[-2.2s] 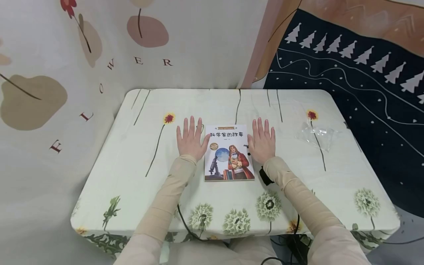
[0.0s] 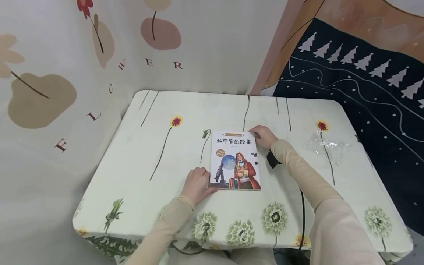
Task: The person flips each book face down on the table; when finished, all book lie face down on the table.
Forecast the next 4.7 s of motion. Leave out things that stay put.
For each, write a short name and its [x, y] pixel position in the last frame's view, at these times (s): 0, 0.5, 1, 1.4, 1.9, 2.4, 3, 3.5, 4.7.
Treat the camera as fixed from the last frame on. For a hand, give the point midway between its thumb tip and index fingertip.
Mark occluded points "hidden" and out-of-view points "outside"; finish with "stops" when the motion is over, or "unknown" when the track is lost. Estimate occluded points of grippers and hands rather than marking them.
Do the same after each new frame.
white illustrated paperback book: [235, 159] [234, 159] [234, 160] [234, 160] [234, 159] [234, 159] [234, 156] [231, 150] [218, 134]
left hand: [207, 185] [206, 186] [205, 184] [205, 183] [207, 181] [207, 181] [205, 175] [195, 167] [175, 144]

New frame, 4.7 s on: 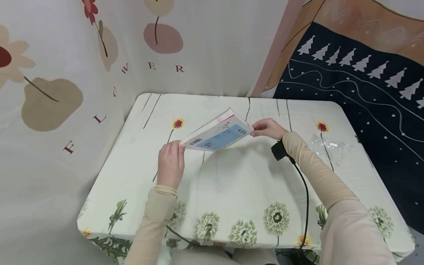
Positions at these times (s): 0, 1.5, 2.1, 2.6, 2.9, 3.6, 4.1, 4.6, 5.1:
white illustrated paperback book: [219, 135] [219, 123] [221, 136] stops
left hand: [178, 145] [177, 113] [184, 123] [185, 124] [183, 125] [182, 131] [182, 132] [183, 129] [184, 129]
right hand: [245, 132] [246, 135] [246, 142] [249, 143] [249, 142] [249, 142] [249, 144] stops

